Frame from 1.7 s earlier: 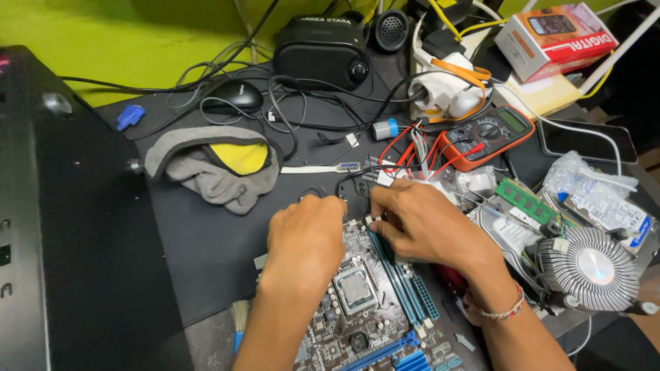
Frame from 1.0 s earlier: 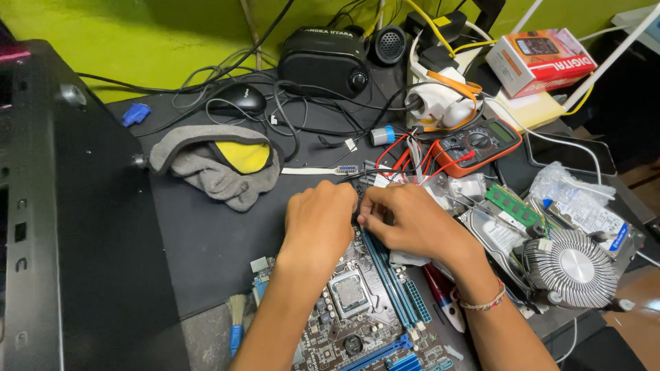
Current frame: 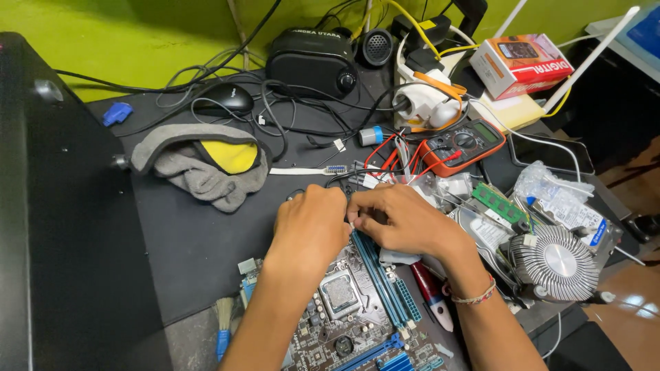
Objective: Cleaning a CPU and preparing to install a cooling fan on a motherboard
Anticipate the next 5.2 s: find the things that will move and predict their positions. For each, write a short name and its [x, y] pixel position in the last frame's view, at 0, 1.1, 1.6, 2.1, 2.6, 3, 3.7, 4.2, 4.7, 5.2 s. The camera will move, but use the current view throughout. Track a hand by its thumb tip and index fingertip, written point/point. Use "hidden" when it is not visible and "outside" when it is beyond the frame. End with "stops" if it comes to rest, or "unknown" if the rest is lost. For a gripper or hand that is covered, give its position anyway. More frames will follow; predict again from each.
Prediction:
left hand: [336, 223]/[332, 220] [342, 218]/[341, 224] [335, 214]/[342, 227] [346, 208]/[343, 219] [347, 230]/[344, 241] [344, 228]/[349, 229] [349, 232]/[354, 227] [412, 365]/[381, 226] [396, 343]/[387, 228] [404, 356]/[398, 227]
right hand: [355, 222]/[360, 225] [364, 218]/[368, 222] [363, 216]/[369, 220] [365, 222]/[372, 225] [366, 230]/[369, 229] [370, 237]/[370, 230] [368, 239]/[368, 230] [406, 224]/[396, 219] [436, 351]/[431, 347] [431, 344]/[428, 333]

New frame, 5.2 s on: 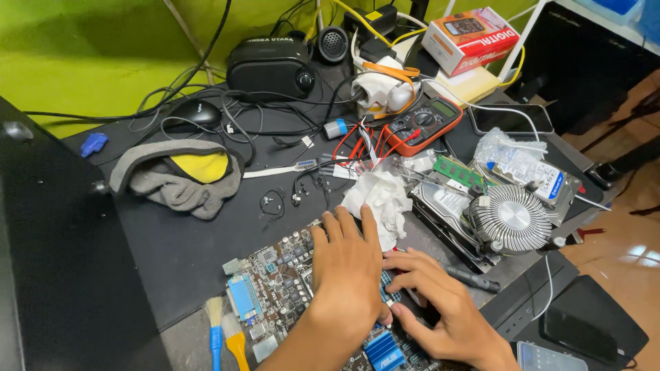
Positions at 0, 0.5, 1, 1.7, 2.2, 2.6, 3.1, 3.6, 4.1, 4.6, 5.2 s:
crumpled white tissue: [379, 203] [379, 203] [415, 222] [411, 225] [402, 227] [395, 228] [388, 223] [386, 228] [389, 233] [374, 243] [318, 241]
left hand: [388, 325]/[364, 206] [393, 319]/[366, 211] [396, 241]/[416, 235] [363, 161]/[391, 170] [256, 213]/[298, 206] [240, 210]/[281, 208] [252, 232]/[277, 227] [242, 242]/[274, 242] [255, 248]/[279, 254] [341, 291]/[326, 237] [280, 223]/[277, 212]
right hand: [394, 304]/[391, 294] [407, 298]/[397, 280] [420, 271]/[429, 240] [428, 249]/[425, 249] [413, 263]/[412, 258] [391, 259]/[386, 253] [392, 246]/[384, 246] [384, 263]/[377, 267] [406, 274]/[386, 251] [386, 253]/[391, 248] [310, 266]/[299, 226]

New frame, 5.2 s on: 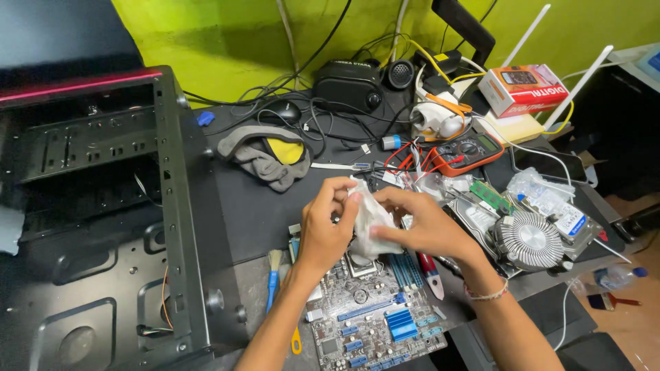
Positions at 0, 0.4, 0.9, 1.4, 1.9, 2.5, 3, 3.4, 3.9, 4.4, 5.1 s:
crumpled white tissue: [370, 222] [375, 195] [365, 203] [379, 197] [378, 228] [374, 233] [370, 225] [354, 218] [357, 217] [357, 210] [344, 211]
left hand: [355, 196]/[353, 189] [354, 208]/[347, 189] [348, 208]/[341, 191] [345, 209]/[340, 195] [337, 209]/[336, 202] [339, 211]/[338, 206] [342, 223]/[347, 206] [322, 220]/[316, 193] [330, 221]/[327, 196] [336, 224]/[334, 196] [339, 219]/[328, 204]
right hand: [367, 233]/[363, 204] [387, 193]/[377, 178] [361, 220]/[360, 199] [373, 201]/[377, 200] [380, 231]/[391, 233] [377, 240]/[374, 233] [371, 237]/[364, 213] [375, 230]/[364, 199] [366, 229]/[364, 220] [369, 223]/[365, 198] [356, 231]/[351, 206]

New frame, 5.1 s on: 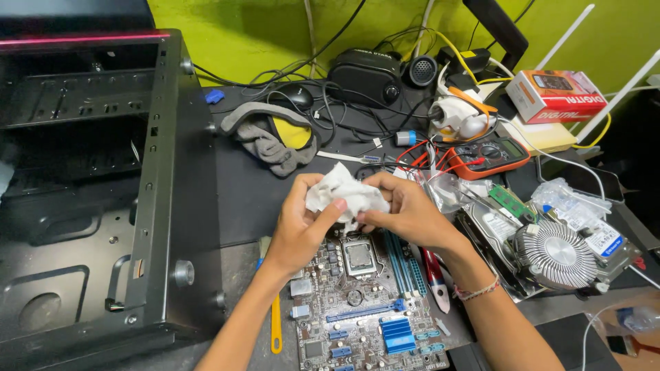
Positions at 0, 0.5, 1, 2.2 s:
left hand: [338, 203]/[329, 186] [323, 193]/[315, 175] [343, 200]/[348, 199] [333, 193]/[321, 191]
right hand: [357, 220]/[354, 192] [363, 212]/[377, 161] [361, 208]/[360, 187] [362, 224]/[371, 194]

